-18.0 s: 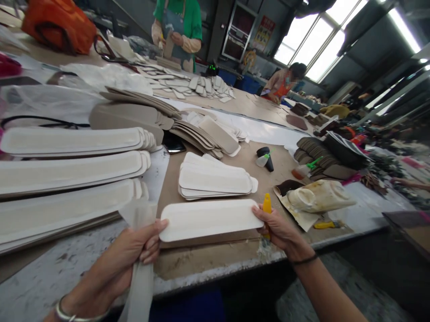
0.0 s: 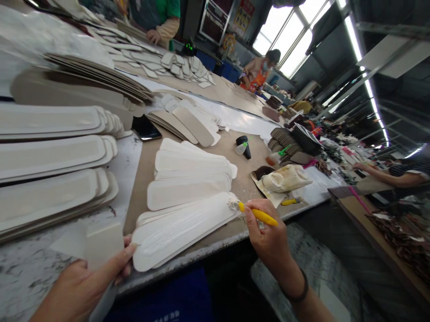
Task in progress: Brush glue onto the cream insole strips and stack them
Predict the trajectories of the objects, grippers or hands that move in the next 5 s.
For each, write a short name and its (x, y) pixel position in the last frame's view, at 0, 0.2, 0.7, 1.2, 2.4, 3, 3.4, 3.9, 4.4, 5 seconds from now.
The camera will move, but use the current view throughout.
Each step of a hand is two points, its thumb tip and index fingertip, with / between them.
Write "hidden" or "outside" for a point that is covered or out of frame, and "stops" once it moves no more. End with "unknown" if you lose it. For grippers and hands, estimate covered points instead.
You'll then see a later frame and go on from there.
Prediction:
yellow-handled glue brush: (253, 213) (237, 231) (256, 221) (180, 252) (290, 235) (204, 238) (163, 228) (158, 231) (240, 206) (232, 203)
bunch of translucent lining strips: (99, 249) (105, 248) (108, 251) (105, 291) outside (106, 272) (109, 265) (118, 257) (117, 252) (121, 247)
translucent lining strip: hidden hidden hidden hidden (216, 269) (196, 270) (188, 249) (192, 249) (186, 229) (185, 230)
left hand: (136, 242)/(130, 257) (140, 242)/(124, 276) (140, 243)/(126, 275) (153, 268)/(161, 290) (150, 320)/outside (142, 252)/(133, 254) (139, 247)/(132, 260) (146, 240)/(134, 255) (146, 243)/(121, 273) (149, 243)/(126, 271)
right hand: (251, 209)/(247, 209) (227, 229)/(221, 231) (250, 214)/(245, 212) (149, 269)/(154, 269) (270, 212)/(270, 207) (190, 245)/(198, 253) (154, 240)/(166, 239) (152, 240)/(162, 237) (233, 208)/(237, 212) (229, 207)/(232, 207)

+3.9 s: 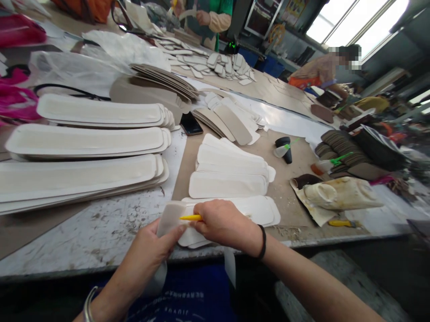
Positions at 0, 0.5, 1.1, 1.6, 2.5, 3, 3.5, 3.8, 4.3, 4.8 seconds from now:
yellow-handled glue brush: (196, 217) (277, 212) (267, 207) (288, 208) (294, 215) (304, 204) (240, 223) (280, 220) (325, 236) (226, 240)
bunch of translucent lining strips: (167, 231) (165, 226) (168, 223) (166, 223) (163, 222) (169, 226) (174, 230) (175, 225) (168, 225) (187, 261)
cream insole strip: (228, 218) (228, 218) (228, 218) (228, 223) (230, 205) (224, 179) stops
translucent lining strip: (225, 243) (219, 222) (217, 223) (220, 223) (228, 205) (224, 179) stops
left hand: (189, 223)/(177, 233) (187, 225)/(167, 244) (189, 226)/(170, 244) unknown
right hand: (191, 224)/(198, 224) (269, 213)/(272, 219) (263, 210)/(266, 212) (280, 206)/(282, 213) (279, 193)/(283, 206) (313, 188)/(284, 197) (233, 215)/(237, 219) (270, 212)/(270, 218) (307, 223)/(304, 226) (194, 243)/(204, 247)

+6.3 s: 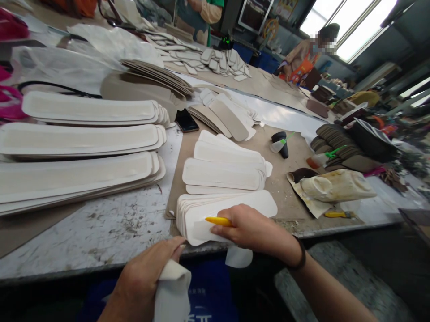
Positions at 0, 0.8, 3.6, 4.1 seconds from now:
yellow-handled glue brush: (222, 221) (206, 219) (291, 199) (304, 222)
bunch of translucent lining strips: (172, 288) (184, 280) (191, 272) (154, 251)
cream insole strip: (230, 216) (230, 216) (237, 214) (238, 214)
translucent lining strip: (232, 243) (233, 241) (230, 215) (236, 212)
left hand: (184, 253)/(190, 243) (175, 250)/(193, 228) (190, 251)/(198, 227) (180, 227)/(172, 228)
right hand: (214, 228)/(224, 238) (207, 225)/(215, 224) (281, 193)/(277, 196) (282, 202)/(286, 211)

